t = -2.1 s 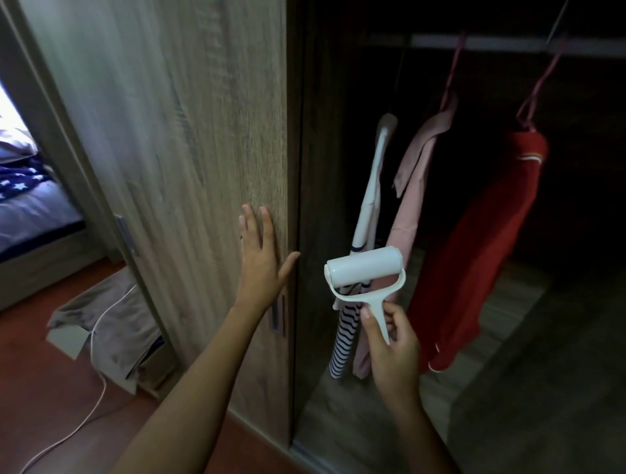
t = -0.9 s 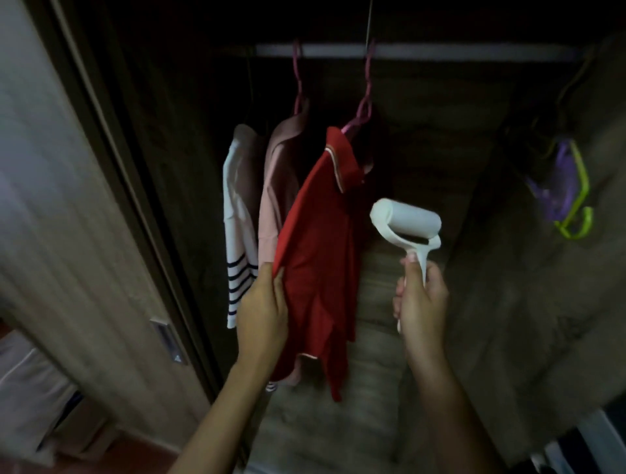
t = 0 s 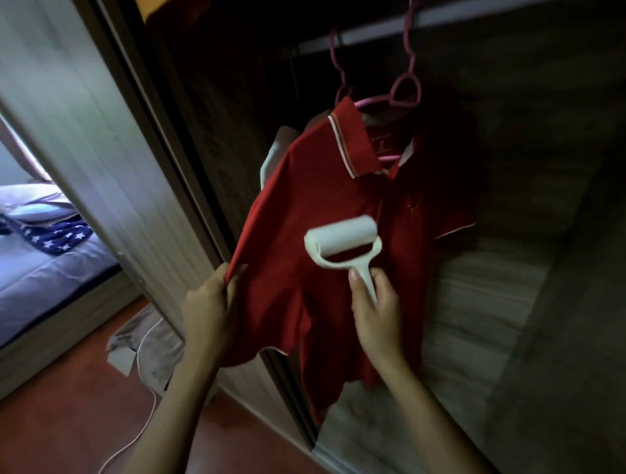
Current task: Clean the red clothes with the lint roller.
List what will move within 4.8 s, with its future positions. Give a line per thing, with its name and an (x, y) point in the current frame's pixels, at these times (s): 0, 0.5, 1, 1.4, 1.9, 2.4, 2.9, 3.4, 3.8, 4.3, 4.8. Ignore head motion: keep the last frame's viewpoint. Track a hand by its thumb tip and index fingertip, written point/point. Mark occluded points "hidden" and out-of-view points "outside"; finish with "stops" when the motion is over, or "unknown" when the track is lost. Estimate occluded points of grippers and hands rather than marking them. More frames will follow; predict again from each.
white lint roller: (345, 247) (349, 288) (340, 295) (342, 294) (331, 347) (341, 324) (370, 258) (382, 231) (413, 213) (410, 207) (407, 224)
red polo shirt: (347, 249) (347, 254) (350, 244) (343, 241) (341, 242) (339, 244) (349, 254) (345, 252) (345, 251) (355, 261) (347, 249)
left hand: (240, 267)/(241, 268) (269, 289)/(251, 310) (233, 283)/(234, 285) (235, 286)/(241, 296) (232, 283)/(235, 293) (227, 289)/(241, 287) (264, 299)/(256, 260) (280, 346)/(251, 264) (290, 322)/(259, 235) (293, 346)/(290, 245) (284, 324)/(269, 234)
right hand: (354, 271)/(353, 292) (357, 308)/(349, 312) (345, 318)/(341, 322) (348, 320)/(345, 321) (341, 364)/(339, 376) (355, 341)/(351, 341) (382, 279)/(377, 278) (395, 253)/(386, 256) (423, 235)/(415, 231) (419, 223)/(412, 227) (418, 236)/(412, 243)

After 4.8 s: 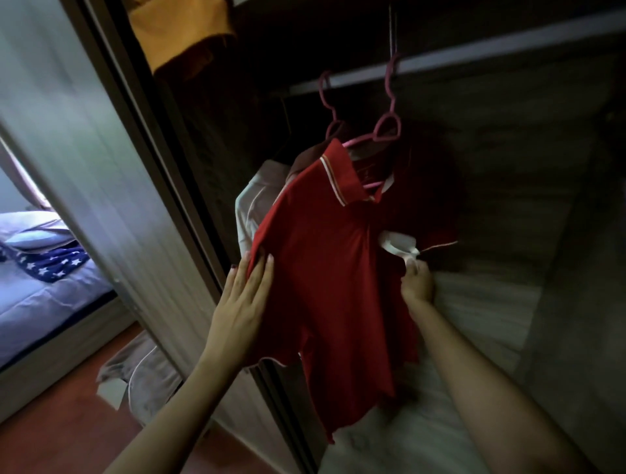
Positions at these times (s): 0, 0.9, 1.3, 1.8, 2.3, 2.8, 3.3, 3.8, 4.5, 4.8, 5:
white lint roller: (401, 247) (394, 304) (388, 340) (356, 303) (360, 360) (394, 309) (397, 372) (403, 353) (436, 410) outside hidden
red polo shirt: (342, 274) (341, 275) (342, 265) (355, 255) (352, 251) (358, 258) (365, 260) (382, 258) (377, 310) stops
left hand: (280, 351)/(266, 260) (275, 363)/(258, 264) (294, 359)/(268, 269) (304, 354)/(276, 269) (299, 356)/(275, 272) (304, 332)/(284, 273) (305, 330)/(291, 278) (327, 362)/(321, 299) (350, 354)/(360, 322) (411, 459)/(432, 431) outside
right hand: (412, 259)/(407, 266) (398, 321)/(400, 320) (396, 349)/(397, 340) (371, 333)/(377, 316) (374, 385)/(376, 370) (404, 340)/(411, 327) (410, 385)/(413, 376) (419, 379)/(418, 372) (457, 449)/(463, 447) outside unknown

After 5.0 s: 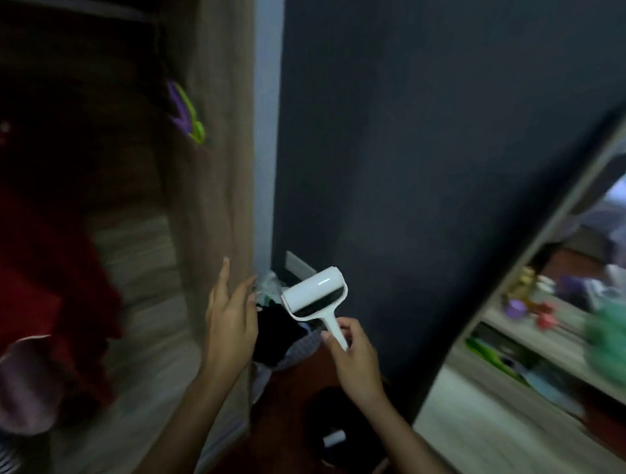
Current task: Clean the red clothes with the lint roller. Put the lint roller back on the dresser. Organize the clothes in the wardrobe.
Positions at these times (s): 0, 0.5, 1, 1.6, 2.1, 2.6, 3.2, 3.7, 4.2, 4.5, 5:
white lint roller: (317, 300) (531, 398) (566, 454) (568, 466) outside hidden hidden hidden hidden hidden hidden
left hand: (249, 296)/(256, 277) (466, 370)/(467, 367) (520, 433)/(501, 420) (504, 440)/(476, 408) (382, 442)/(348, 412) (117, 333)/(79, 314) outside outside outside outside outside
right hand: (325, 335)/(330, 328) (522, 433)/(532, 430) outside outside/(570, 466) (411, 445)/(410, 410) (174, 313)/(184, 262) outside outside outside outside outside

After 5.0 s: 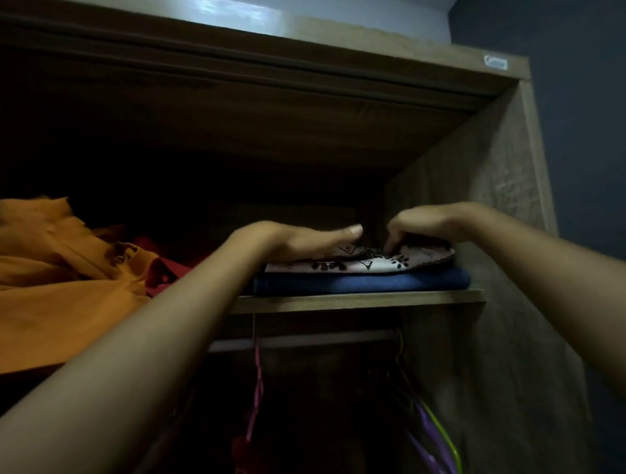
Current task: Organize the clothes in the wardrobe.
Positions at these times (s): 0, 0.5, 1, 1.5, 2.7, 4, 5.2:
black and white patterned cloth: (352, 260) (341, 257) (334, 264) (366, 273) stops
orange shirt: (64, 283) (64, 283) (64, 283) (64, 283) (38, 339) hidden hidden
left hand: (360, 231)/(334, 253) (320, 253)/(308, 261) (323, 258)/(309, 265) (255, 228)/(246, 193) (88, 298)/(49, 269) outside outside
right hand: (394, 249)/(400, 258) (381, 248)/(377, 245) (357, 264)/(366, 271) (285, 221)/(313, 228) (148, 282)/(153, 291) outside outside

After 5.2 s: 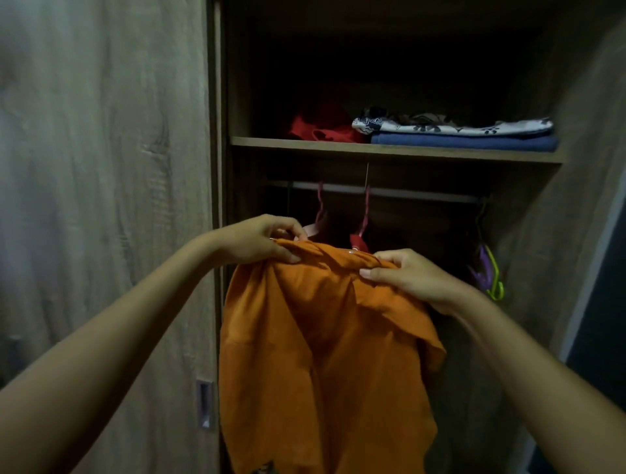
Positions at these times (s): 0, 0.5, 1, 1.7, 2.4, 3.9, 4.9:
orange shirt: (328, 357) (327, 370) (320, 396) (313, 373) (298, 390) (345, 328) (339, 370)
purple hanger: (483, 269) (483, 269) (483, 269) (483, 269) (483, 269) (445, 247) (402, 303)
left hand: (299, 254)/(308, 250) (280, 260)/(268, 273) (314, 285)/(333, 287) (294, 273)/(297, 279) (294, 271)/(299, 282) (372, 262)/(367, 270) (347, 272)/(352, 281)
right hand: (360, 270)/(356, 274) (389, 279)/(374, 284) (344, 334)/(344, 302) (333, 293)/(333, 306) (338, 423)/(339, 418) (447, 228)/(443, 224) (420, 250)/(415, 247)

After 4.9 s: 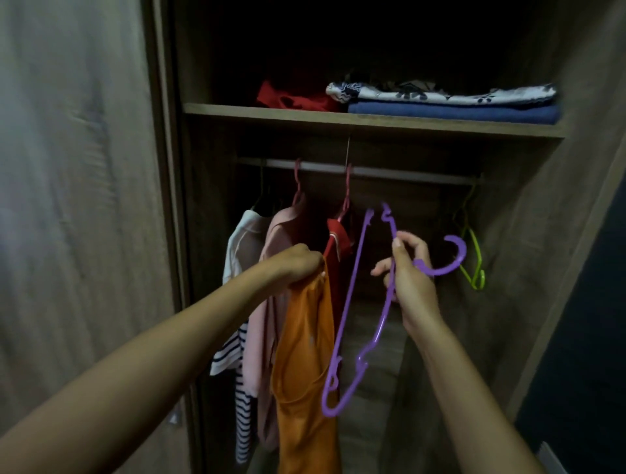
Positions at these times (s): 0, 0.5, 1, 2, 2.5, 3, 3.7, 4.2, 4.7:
red polo shirt: (335, 283) (335, 283) (335, 283) (335, 283) (335, 283) (335, 283) (343, 335) (346, 328) (317, 323)
orange shirt: (306, 371) (286, 403) (267, 432) outside outside outside outside outside (359, 432)
purple hanger: (377, 298) (326, 304) (301, 415) (257, 362) (253, 362) (290, 373) (357, 425) (387, 429) (371, 335)
left hand: (317, 262)/(323, 272) (299, 270)/(309, 275) (252, 266)/(251, 275) (218, 424)/(177, 456) (191, 408)/(183, 413) (215, 338)/(227, 332) (361, 278)/(364, 261) (370, 277)/(370, 256) (301, 276)/(308, 241)
right hand: (399, 238)/(394, 235) (337, 292)/(345, 262) (288, 396)/(280, 365) (258, 330)/(273, 327) (226, 358)/(276, 328) (284, 365)/(308, 338) (358, 454)/(360, 411) (390, 446)/(388, 421) (373, 345)/(374, 332)

